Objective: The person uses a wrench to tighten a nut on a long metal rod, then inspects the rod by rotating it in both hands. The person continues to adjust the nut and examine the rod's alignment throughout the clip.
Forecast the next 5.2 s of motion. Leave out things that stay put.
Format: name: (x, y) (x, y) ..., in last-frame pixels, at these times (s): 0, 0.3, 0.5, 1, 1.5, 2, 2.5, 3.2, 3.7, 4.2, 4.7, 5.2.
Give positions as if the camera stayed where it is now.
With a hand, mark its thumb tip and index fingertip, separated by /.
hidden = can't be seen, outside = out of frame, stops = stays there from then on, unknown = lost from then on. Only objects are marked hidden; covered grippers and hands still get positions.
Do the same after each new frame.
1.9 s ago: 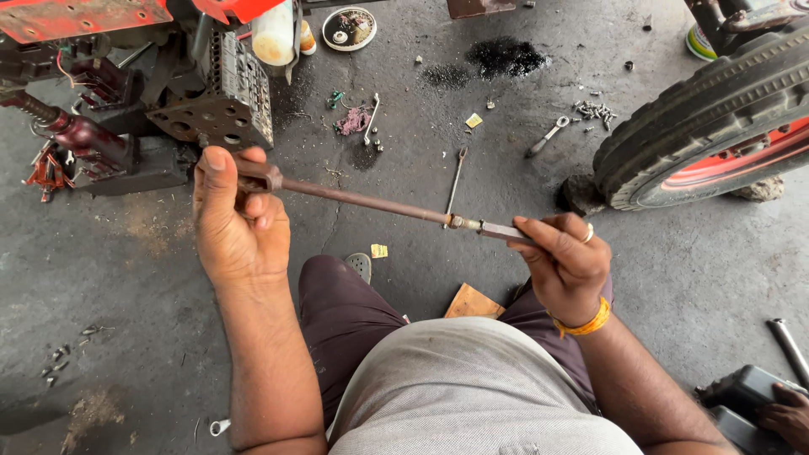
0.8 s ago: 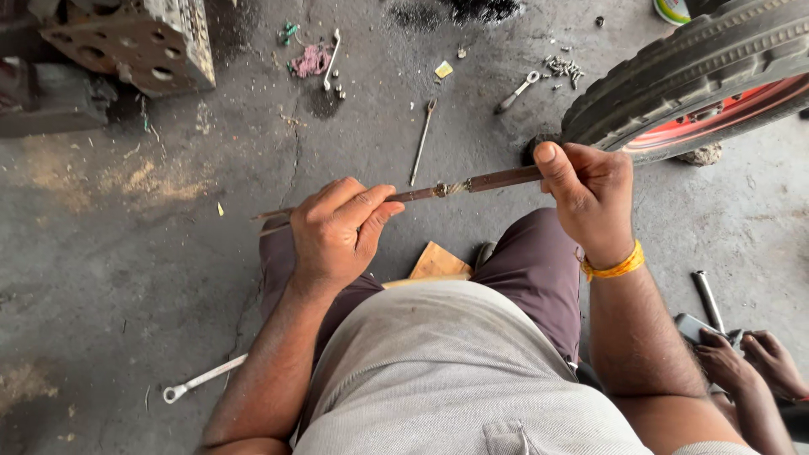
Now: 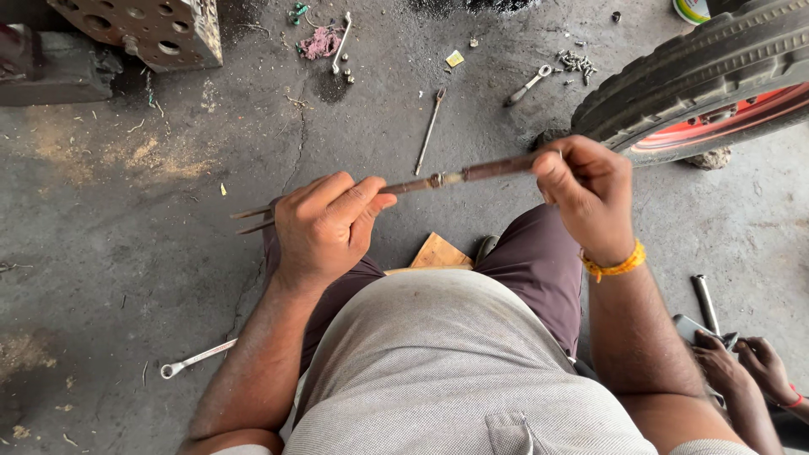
rusty threaded rod with forked end: (394, 190) (397, 192) (399, 195) (411, 211) (396, 215) (383, 208) (387, 209) (388, 209) (384, 210) (385, 210) (385, 210) (379, 214)
long hexagonal sleeve nut: (503, 167) (506, 165) (505, 171) (513, 197) (502, 195) (497, 180) (500, 181) (503, 181) (498, 181) (499, 182) (499, 180) (493, 186)
open-ended steel wrench: hidden hidden (537, 221) (543, 214) (551, 205) (530, 221) (533, 219) (536, 218) (536, 220) (538, 219) (526, 213) (501, 219)
left hand: (396, 200)/(378, 184) (402, 203)/(384, 181) (409, 211)/(383, 188) (405, 220)/(392, 220) (391, 226)/(375, 223) (380, 223)/(355, 226) (380, 227)/(348, 236) stops
right hand: (543, 162)/(537, 172) (559, 139)/(556, 187) (559, 139)/(557, 189) (564, 172)/(550, 184) (553, 176)/(545, 172) (535, 160)/(530, 181) (534, 156)/(527, 173) (539, 158)/(527, 177) (532, 161)/(523, 173) (533, 162)/(526, 174) (535, 169)/(526, 167) (525, 188)/(517, 165)

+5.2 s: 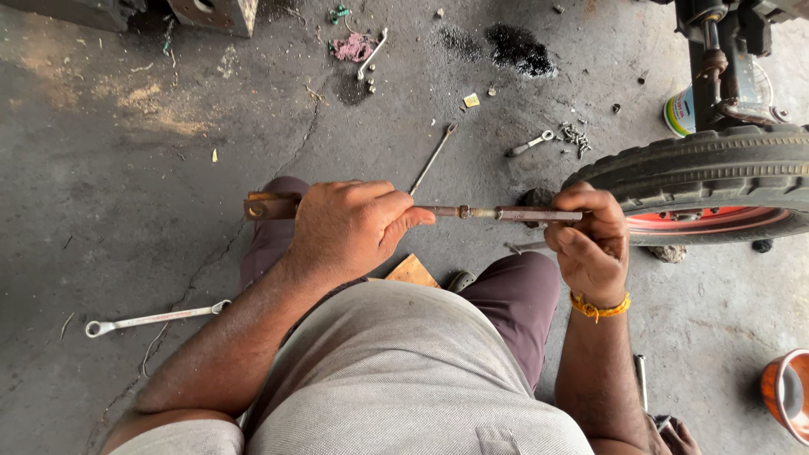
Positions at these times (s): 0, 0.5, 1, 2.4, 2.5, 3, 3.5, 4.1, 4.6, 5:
rusty threaded rod with forked end: (432, 210) (433, 208) (434, 209) (443, 117) (442, 114) (435, 122) (435, 128) (436, 130) (440, 116) (440, 116)
long hexagonal sleeve nut: (538, 215) (539, 214) (532, 215) (488, 140) (483, 138) (473, 139) (473, 150) (474, 150) (484, 151) (487, 143)
open-ended steel wrench: (537, 245) (541, 242) (543, 249) (512, 182) (504, 178) (487, 168) (485, 182) (484, 180) (482, 178) (485, 171)
left hand: (433, 220)/(397, 223) (433, 221)/(396, 223) (433, 220)/(394, 220) (447, 108)/(434, 105) (445, 106)/(433, 104) (433, 112)/(426, 114) (438, 117)/(427, 120) (437, 119)/(424, 123) (437, 112)/(428, 116) (437, 111)/(428, 116)
right hand: (568, 224)/(565, 203) (569, 223)/(561, 209) (547, 224)/(546, 213) (509, 138)/(503, 147) (501, 138)/(496, 144) (484, 143)/(483, 141) (488, 146)/(485, 153) (492, 142)/(484, 153) (490, 153)/(491, 150) (500, 146)/(497, 142)

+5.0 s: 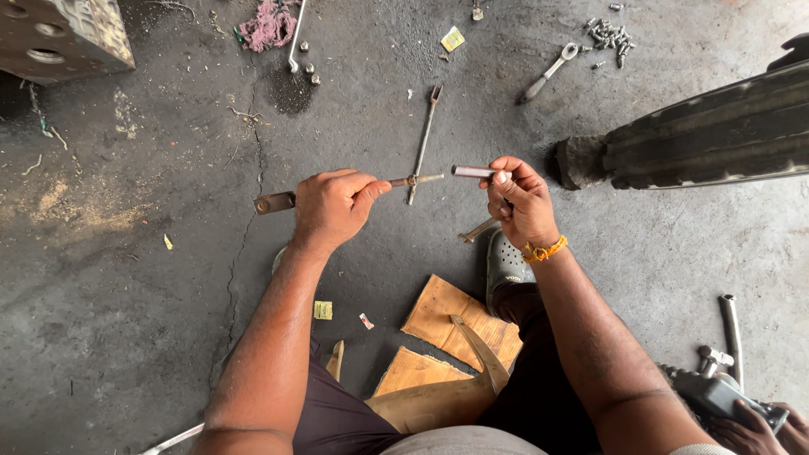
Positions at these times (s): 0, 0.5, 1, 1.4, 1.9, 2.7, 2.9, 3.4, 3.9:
rusty threaded rod with forked end: (394, 183) (395, 185) (399, 187) (402, 188) (408, 193) (409, 191) (405, 190) (403, 189) (392, 183)
open-ended steel wrench: (485, 226) (487, 224) (494, 221) (496, 221) (502, 228) (508, 230) (498, 225) (503, 221) (519, 213)
left hand: (387, 182)/(376, 187) (390, 186)/(377, 191) (395, 189)/(374, 200) (399, 191)/(376, 201) (404, 195)/(380, 207) (404, 194)/(378, 207) (401, 192)/(377, 204) (398, 190)/(377, 201) (385, 183)/(372, 190)
right hand: (501, 173)/(495, 167) (492, 183)/(489, 172) (493, 185)/(490, 174) (494, 180)/(487, 176) (504, 164)/(502, 202) (510, 161)/(500, 205) (502, 174)/(492, 179) (500, 174)/(495, 180) (521, 172)/(510, 154)

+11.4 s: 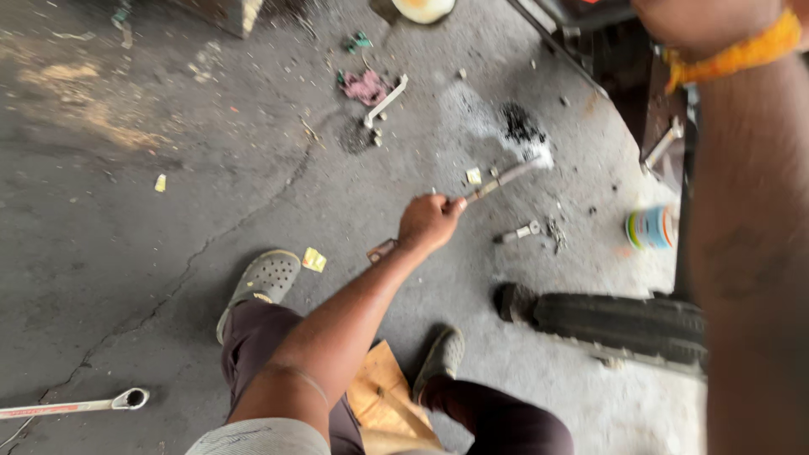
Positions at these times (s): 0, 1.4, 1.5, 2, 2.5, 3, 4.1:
rusty threaded rod with forked end: (465, 200) (474, 204) stops
left hand: (464, 200)/(447, 217) (469, 208)/(464, 233) (470, 208)/(464, 233) (473, 215)/(468, 233) stops

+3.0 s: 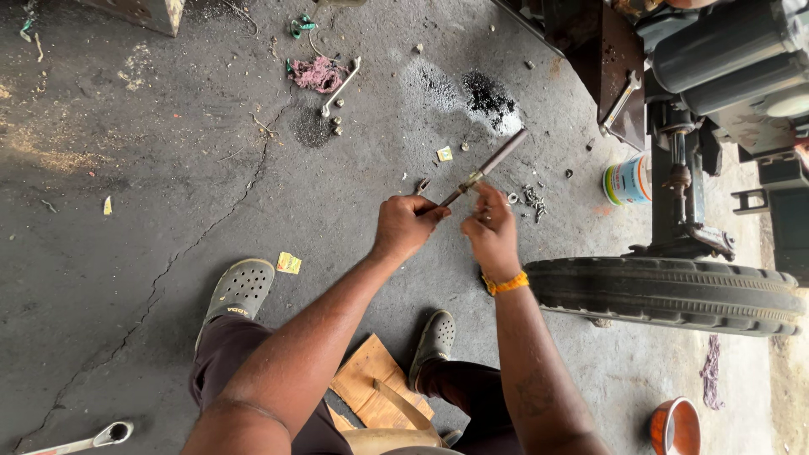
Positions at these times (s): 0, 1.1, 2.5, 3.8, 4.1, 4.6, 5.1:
long hexagonal sleeve nut: (503, 152) (494, 149) (490, 150) (506, 156) (502, 151) (502, 159) (501, 176)
left hand: (447, 211)/(442, 217) (446, 207)/(443, 224) (442, 209)/(437, 226) (449, 217)/(442, 223) (447, 215)/(436, 218) (444, 214)/(432, 215) (434, 213)/(424, 213)
right hand: (468, 223)/(472, 185) (472, 238)/(473, 180) (473, 230)/(468, 185) (454, 236)/(467, 177) (471, 229)/(487, 173) (479, 230)/(488, 180) (477, 225)/(470, 180)

